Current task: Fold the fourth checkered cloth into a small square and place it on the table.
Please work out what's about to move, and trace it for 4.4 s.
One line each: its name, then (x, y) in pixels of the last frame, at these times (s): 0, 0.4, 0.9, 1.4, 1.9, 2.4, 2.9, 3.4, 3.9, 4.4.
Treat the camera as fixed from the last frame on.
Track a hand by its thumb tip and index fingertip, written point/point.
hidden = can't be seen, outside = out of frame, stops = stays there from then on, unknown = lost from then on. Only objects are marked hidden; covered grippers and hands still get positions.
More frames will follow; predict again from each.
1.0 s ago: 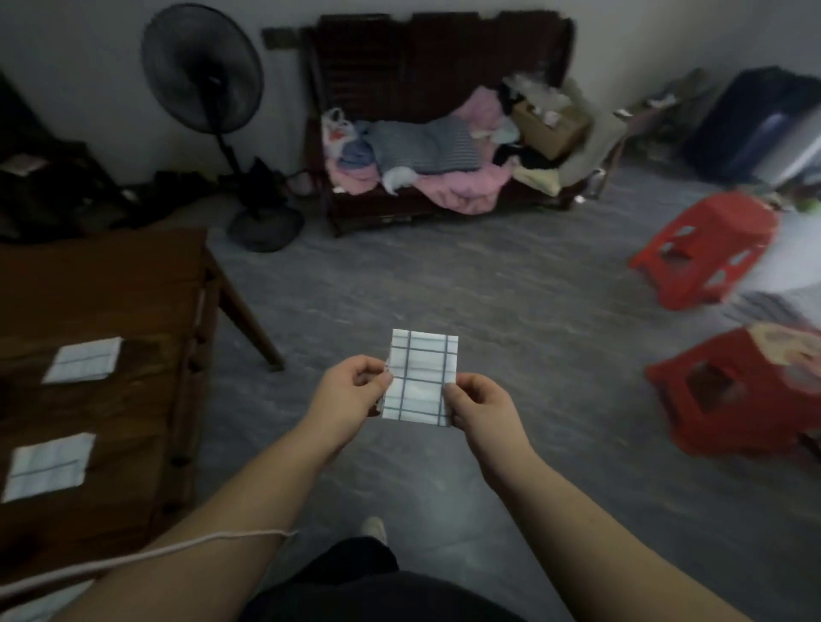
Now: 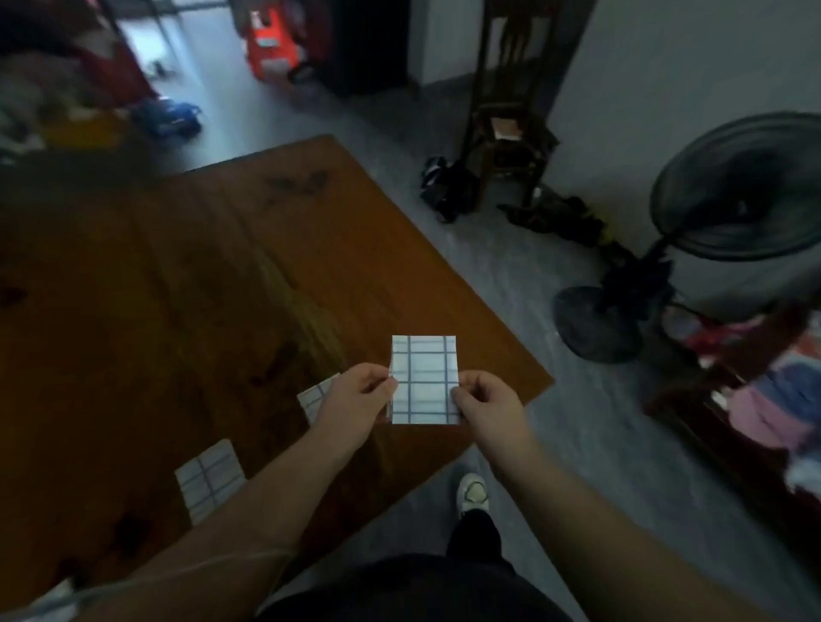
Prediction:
folded white checkered cloth: (423, 380) (426, 354) (426, 363) (421, 364) stops
folded white checkered cloth: (317, 398) (317, 398) (317, 398) (317, 398) (317, 398) (331, 409) stops
folded white checkered cloth: (210, 480) (210, 480) (210, 480) (210, 480) (210, 480) (210, 480) (210, 480) (210, 480) (211, 481) (231, 475)
left hand: (390, 375)/(391, 369) (416, 363)/(406, 354) (427, 385)/(404, 361) (428, 386)/(410, 360) (420, 380)/(406, 358) (351, 427)/(334, 408) (330, 437)/(316, 415) (330, 433)/(316, 408) (237, 489)/(214, 464) (218, 515)/(200, 483)
right hand: (454, 387)/(447, 384) (453, 343)/(449, 330) (456, 363)/(446, 348) (450, 371)/(435, 353) (444, 366)/(431, 352) (384, 410)/(365, 384) (360, 426)/(345, 404) (355, 421)/(341, 395) (277, 470)/(259, 441) (244, 499)/(229, 463)

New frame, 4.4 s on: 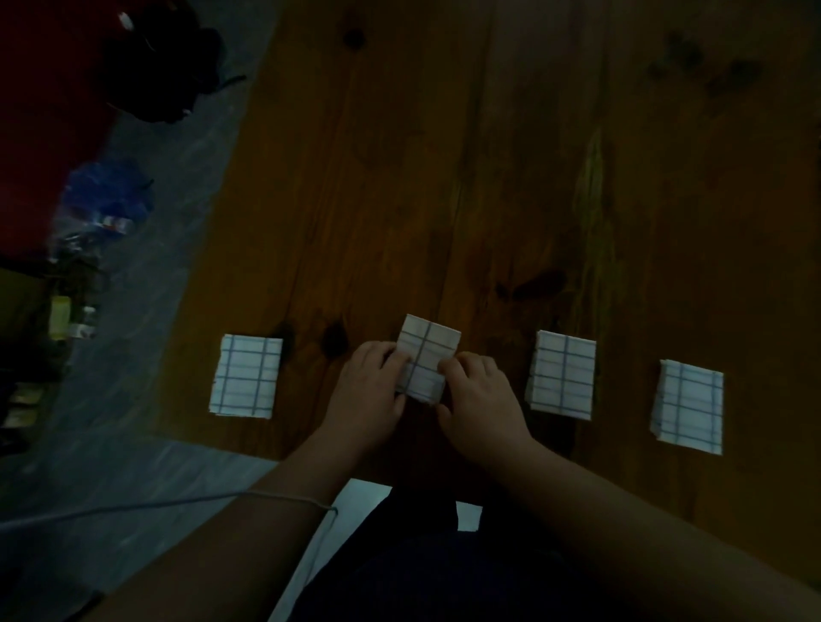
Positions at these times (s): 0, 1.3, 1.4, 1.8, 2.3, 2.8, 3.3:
folded white checkered cloth: (246, 376) (246, 376) (246, 376) (253, 371) (264, 372) (300, 344) (337, 327)
left hand: (404, 391)/(406, 351) (384, 397)/(378, 353) (364, 403)/(355, 361) (243, 400)/(240, 370) (220, 414)/(224, 369) (260, 374)/(272, 341) (297, 353)/(311, 321)
right hand: (434, 401)/(440, 356) (429, 399)/(424, 353) (406, 405)/(399, 362) (308, 411)/(299, 377) (251, 421)/(259, 380) (288, 380)/(294, 351) (329, 364)/(338, 335)

